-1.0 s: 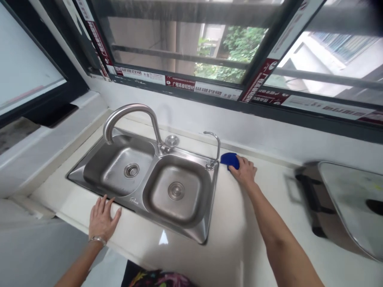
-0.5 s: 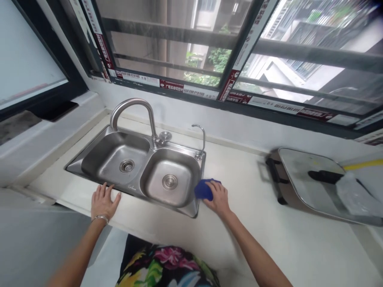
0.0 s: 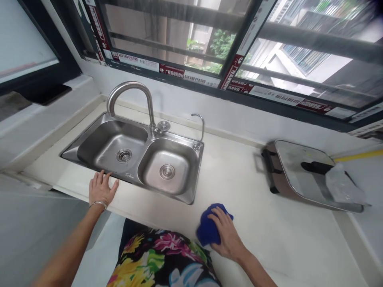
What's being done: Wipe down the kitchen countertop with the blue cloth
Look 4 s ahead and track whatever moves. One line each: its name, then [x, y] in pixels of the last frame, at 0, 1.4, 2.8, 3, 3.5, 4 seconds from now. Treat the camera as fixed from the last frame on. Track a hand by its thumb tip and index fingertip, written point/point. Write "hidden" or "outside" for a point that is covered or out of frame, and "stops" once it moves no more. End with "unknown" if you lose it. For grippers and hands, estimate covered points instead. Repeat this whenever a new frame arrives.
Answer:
blue cloth: [212, 224] [200, 170] [212, 170] [218, 182] [243, 224] [189, 204]
left hand: [117, 181]/[110, 174] [117, 182]/[111, 175] [116, 181]/[110, 174] [116, 182]/[110, 175] [115, 181]/[109, 173] [133, 186]/[138, 178]
right hand: [213, 238]/[207, 217] [191, 177]/[192, 172] [205, 172]/[210, 164] [210, 184]/[215, 175] [231, 217]/[245, 214] [176, 203]/[188, 193]

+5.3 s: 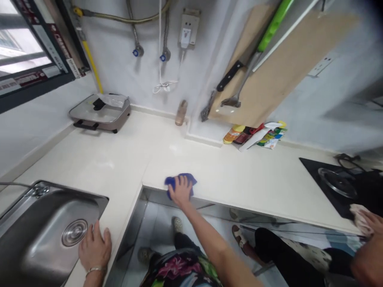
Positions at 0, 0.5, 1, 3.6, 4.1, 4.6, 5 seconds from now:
blue cloth: [180, 185] [221, 194] [270, 195] [230, 189] [246, 189] [264, 171] [256, 159]
left hand: [105, 230]/[96, 222] [150, 177]/[143, 170] [162, 164]/[151, 161] unknown
right hand: [170, 186]/[176, 177] [213, 201]/[214, 190] [262, 188]/[268, 186] [220, 185]/[231, 182] [237, 185]/[246, 183] [256, 165]/[264, 166] [247, 155]/[255, 154]

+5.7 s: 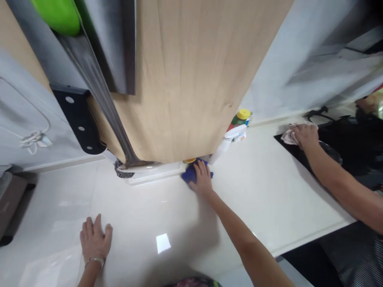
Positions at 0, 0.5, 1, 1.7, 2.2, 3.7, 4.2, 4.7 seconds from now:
blue cloth: [196, 172] [197, 169] [187, 193] [198, 200] [191, 180] [120, 233] [121, 187] [123, 177]
left hand: [106, 225]/[98, 216] [106, 224]/[98, 216] [106, 226]/[98, 217] [106, 226]/[98, 217] [106, 225]/[97, 217] [125, 242]/[125, 228] [125, 190]/[126, 181] [128, 180]/[129, 172]
right hand: [190, 181]/[194, 166] [191, 175]/[196, 162] [185, 208]/[183, 190] [198, 215]/[194, 198] [188, 189]/[185, 176] [202, 270]/[201, 252] unknown

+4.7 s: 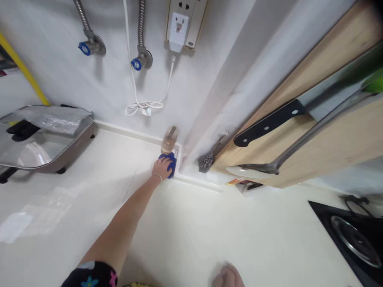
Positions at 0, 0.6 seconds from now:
blue cloth: [167, 164] [177, 209]
left hand: [171, 169]/[173, 162] [180, 228]/[183, 214]
right hand: [220, 273]/[224, 260] [223, 277]/[222, 274]

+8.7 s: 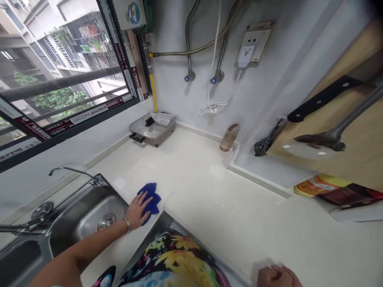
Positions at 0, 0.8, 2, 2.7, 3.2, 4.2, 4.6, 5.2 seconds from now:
blue cloth: [148, 201] [191, 193] [216, 171] [221, 157] [219, 159] [272, 196] [272, 205] [269, 263]
left hand: [149, 210]/[152, 197] [191, 203]/[197, 192] [219, 176]/[222, 171] [226, 160]/[227, 155] [224, 163]/[225, 157] [277, 207]/[285, 201] [271, 216]/[282, 212] [262, 275]/[280, 278]

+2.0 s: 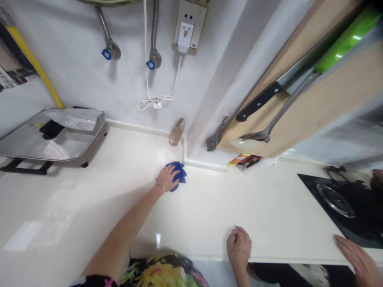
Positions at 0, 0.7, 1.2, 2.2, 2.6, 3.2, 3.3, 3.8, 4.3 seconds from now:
blue cloth: [175, 175] [174, 157] [173, 160] [219, 179] [221, 186] [234, 238] [230, 242] [199, 243] [136, 231]
left hand: [179, 180]/[180, 172] [179, 160]/[179, 153] [179, 164]/[177, 157] [224, 187]/[226, 179] [223, 196]/[227, 189] [234, 253]/[242, 244] [229, 259]/[238, 251] [189, 260]/[202, 252] [124, 246]/[139, 235]
right hand: [234, 235]/[232, 234] [234, 233]/[233, 235] [234, 233]/[232, 234] [237, 231]/[233, 231] [238, 233]/[234, 230] [254, 237]/[248, 232] [254, 237]/[247, 233] [241, 238]/[239, 233] [241, 240]/[239, 235]

